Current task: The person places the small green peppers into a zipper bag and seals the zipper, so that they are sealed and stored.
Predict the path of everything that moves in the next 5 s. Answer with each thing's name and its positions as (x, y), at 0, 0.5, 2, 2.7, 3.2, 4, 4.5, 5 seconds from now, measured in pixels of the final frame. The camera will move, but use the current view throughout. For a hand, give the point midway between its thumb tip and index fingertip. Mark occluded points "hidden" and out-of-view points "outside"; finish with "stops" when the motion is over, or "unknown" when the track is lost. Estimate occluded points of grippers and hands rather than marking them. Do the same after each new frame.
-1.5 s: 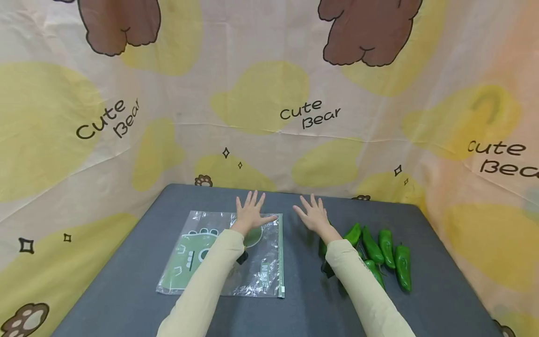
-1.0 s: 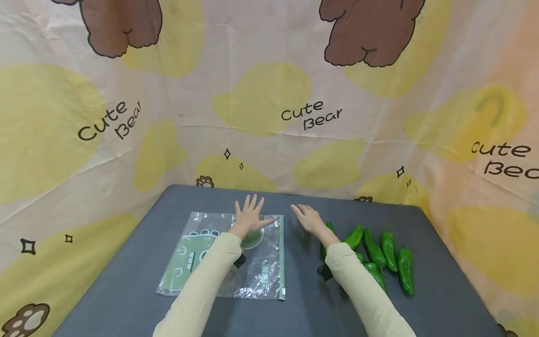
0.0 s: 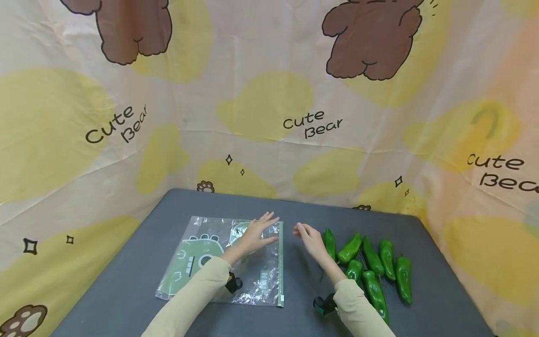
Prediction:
left hand: (275, 229) (280, 240) (283, 254) (277, 254) (275, 254) (276, 253) (274, 251) (273, 249)
right hand: (293, 227) (291, 239) (287, 249) (281, 254) (276, 258) stops

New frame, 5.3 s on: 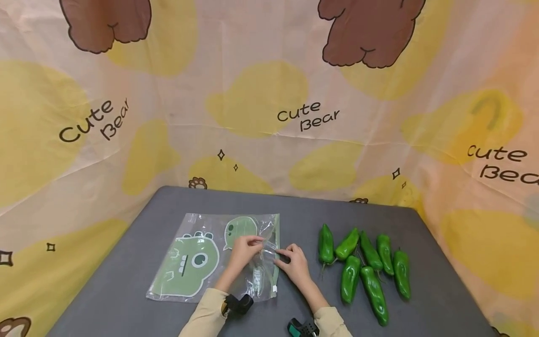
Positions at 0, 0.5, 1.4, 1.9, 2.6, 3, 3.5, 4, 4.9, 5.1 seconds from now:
clear zipper bag with green cartoon print: (218, 256) (218, 256) (217, 256) (218, 256) (216, 258) (217, 257) (222, 253) (226, 254) (231, 255) (231, 255)
left hand: (259, 244) (245, 241) (225, 245) (231, 249) (237, 248) (237, 247) (232, 245) (230, 245) (234, 247) (235, 248)
right hand: (272, 257) (272, 257) (271, 256) (271, 256) (275, 253) (273, 254) (278, 250) (279, 243) (281, 237) (282, 237)

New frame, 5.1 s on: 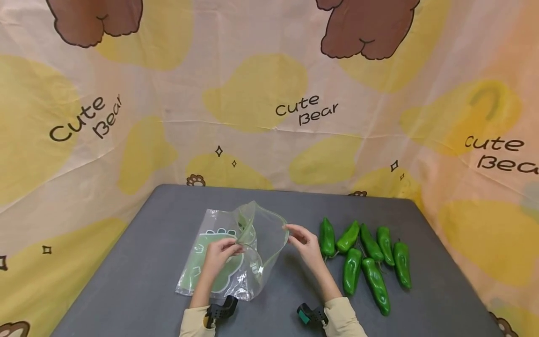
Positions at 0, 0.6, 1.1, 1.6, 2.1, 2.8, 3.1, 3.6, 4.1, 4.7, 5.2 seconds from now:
right hand: (285, 232) (295, 235) (321, 232) (329, 243) (325, 248) (321, 250) (321, 248) (323, 243) (323, 240) (325, 238) (330, 234)

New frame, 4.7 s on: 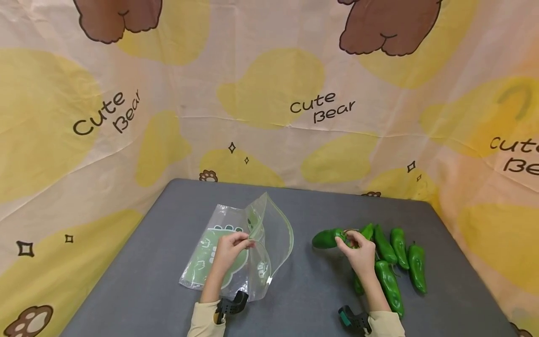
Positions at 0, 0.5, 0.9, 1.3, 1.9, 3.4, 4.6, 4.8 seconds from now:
small green pepper: (330, 239) (332, 238) (333, 234) (327, 229) (320, 228) (306, 238) (292, 247) (291, 250)
right hand: (338, 239) (343, 234) (347, 231) (342, 228) (338, 227) (323, 230) (302, 241) (300, 243)

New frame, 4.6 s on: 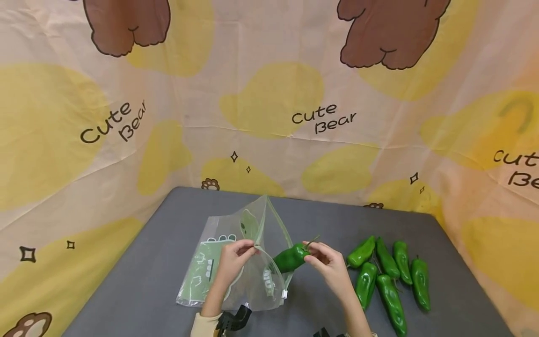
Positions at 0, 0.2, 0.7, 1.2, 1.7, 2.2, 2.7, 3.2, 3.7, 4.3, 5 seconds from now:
small green pepper: (291, 258) (289, 262) (286, 262) (281, 263) (275, 266) (269, 273) (269, 274) (256, 271) stops
right hand: (301, 253) (299, 254) (294, 257) (288, 262) (285, 266) (284, 266) (285, 264) (284, 260) (282, 266) (276, 273) (289, 259)

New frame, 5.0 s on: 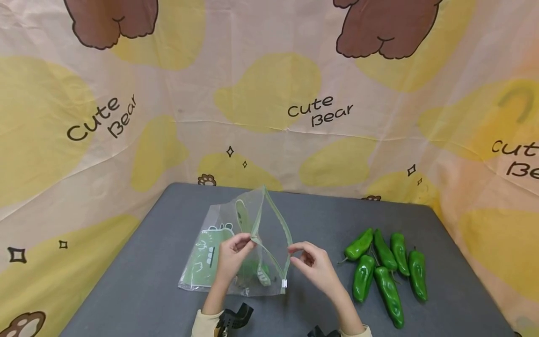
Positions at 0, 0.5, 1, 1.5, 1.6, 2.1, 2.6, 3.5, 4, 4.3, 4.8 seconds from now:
right hand: (287, 255) (305, 250) (331, 242) (340, 243) (341, 245) (354, 247) (356, 252) (347, 252) (349, 255) (348, 251) (342, 254)

